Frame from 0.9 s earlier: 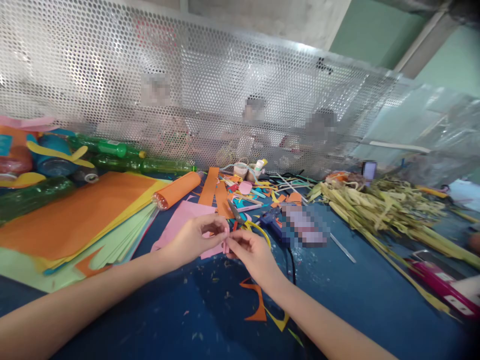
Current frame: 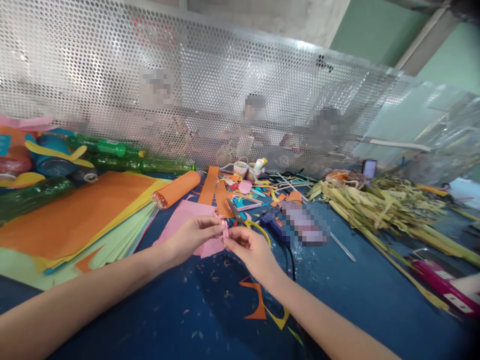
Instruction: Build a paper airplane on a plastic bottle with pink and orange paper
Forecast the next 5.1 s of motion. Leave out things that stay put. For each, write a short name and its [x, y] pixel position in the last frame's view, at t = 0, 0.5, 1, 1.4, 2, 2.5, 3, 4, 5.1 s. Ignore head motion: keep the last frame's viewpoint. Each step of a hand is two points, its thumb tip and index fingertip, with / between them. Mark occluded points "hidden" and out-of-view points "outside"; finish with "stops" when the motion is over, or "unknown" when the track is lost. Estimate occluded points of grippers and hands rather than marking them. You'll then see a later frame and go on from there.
thin rolled pink paper tube: [225, 231] [223, 229] [222, 229] [220, 226] [215, 221] stops
dark blue hot glue gun: [275, 226] [275, 226] [275, 226] [275, 226] [270, 212] [271, 189] [255, 225] [243, 229] [242, 229]
left hand: [225, 227]/[229, 231] [224, 230]/[227, 231] [224, 230]/[224, 230] [225, 231]/[225, 230] [219, 224]/[218, 228] [220, 225]/[219, 230] [217, 220]/[215, 225] [218, 223]/[219, 225] [218, 225]/[220, 225]
right hand: [225, 240]/[224, 238] [224, 240]/[224, 238] [225, 241]/[225, 237] [231, 234]/[229, 234] [272, 223]/[275, 216] [273, 207]/[279, 191] [239, 226]/[241, 238] [232, 231]/[238, 248] [232, 234]/[232, 238]

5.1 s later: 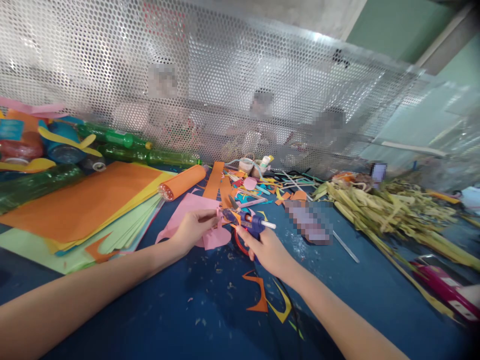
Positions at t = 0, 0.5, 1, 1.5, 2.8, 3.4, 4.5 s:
thin rolled pink paper tube: [219, 214] [218, 212] [216, 213] [216, 213] [217, 212] [227, 218] [230, 225]
dark blue hot glue gun: [250, 223] [249, 225] [248, 228] [248, 228] [261, 208] [267, 211] [267, 211]
left hand: [223, 218]/[225, 219] [221, 215]/[224, 213] [220, 213]/[222, 212] [220, 211]/[220, 211] [222, 214]/[222, 214] [229, 221]/[232, 220] [233, 228]/[232, 227]
right hand: [238, 227]/[237, 232] [237, 230]/[237, 236] [236, 233]/[239, 240] [236, 236]/[238, 243] [268, 220]/[260, 204] [230, 241]/[233, 230] [238, 232]/[236, 231]

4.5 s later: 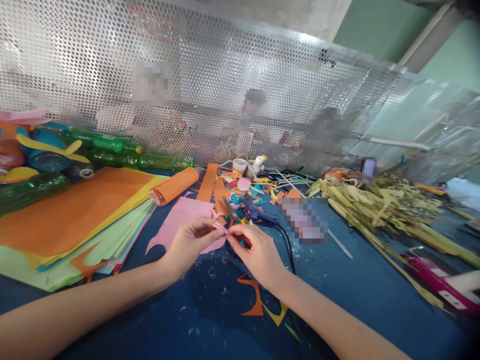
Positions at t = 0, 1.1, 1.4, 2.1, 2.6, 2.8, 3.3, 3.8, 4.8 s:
thin rolled pink paper tube: [221, 229] [230, 224] [231, 226] [228, 229] [227, 234] [227, 228] [225, 227] [223, 232] [222, 228]
left hand: [224, 232]/[223, 230] [222, 227]/[228, 222] [221, 226]/[227, 224] [222, 231]/[224, 229] [223, 236]/[227, 235] [222, 230]/[224, 228] [217, 216]/[218, 226] [184, 252]/[195, 234] [200, 243]/[215, 232]
right hand: [230, 235]/[228, 234] [238, 227]/[233, 218] [235, 230]/[231, 227] [234, 233]/[227, 228] [231, 237]/[227, 235] [233, 233]/[227, 230] [235, 231]/[229, 232] [232, 236]/[228, 236] [235, 231]/[233, 232]

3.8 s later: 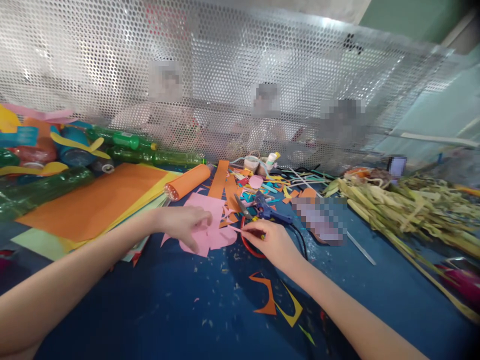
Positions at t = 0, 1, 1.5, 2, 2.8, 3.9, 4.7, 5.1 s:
thin rolled pink paper tube: [235, 229] [234, 225] [227, 210] hidden hidden hidden hidden hidden
small pink paper rectangle: [197, 245] [197, 245] [197, 245] [197, 245] [197, 245] [237, 271] [218, 259] [224, 253]
pink paper circle: [255, 182] [255, 182] [255, 182] [250, 183] [217, 214] [201, 217] stops
left hand: [198, 246]/[208, 229] [212, 238]/[227, 228] [211, 230]/[220, 231] [214, 213]/[218, 211] [220, 206]/[223, 211] [224, 270]/[232, 261] [221, 246]/[226, 237] [217, 245]/[226, 243]
right hand: [245, 233]/[241, 233] [248, 228]/[245, 229] [230, 211]/[231, 211] [247, 188]/[249, 184] [228, 240]/[218, 230] [239, 248]/[228, 244] [233, 255]/[230, 255] [236, 249]/[230, 246]

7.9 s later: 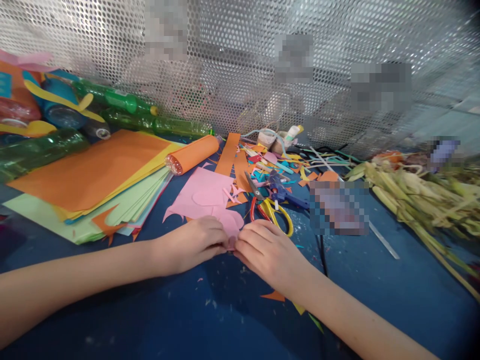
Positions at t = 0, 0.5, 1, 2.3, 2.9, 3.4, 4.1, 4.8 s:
left hand: [227, 247]/[230, 252] [225, 247]/[228, 248] [225, 248]/[229, 251] [223, 248]/[226, 250] [227, 246]/[228, 246] [226, 244]/[232, 244] stops
right hand: [240, 249]/[236, 251] [236, 248]/[236, 247] [238, 244]/[235, 244] [237, 245]/[238, 242] stops

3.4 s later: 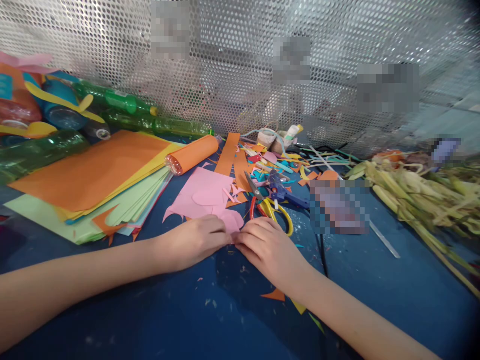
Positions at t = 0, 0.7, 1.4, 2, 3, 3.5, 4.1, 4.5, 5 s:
left hand: [226, 244]/[232, 244] [225, 243]/[232, 243] [227, 241]/[231, 242] [226, 241]/[229, 239] [224, 236]/[227, 238] [215, 236]/[227, 231] [223, 237]/[225, 239] stops

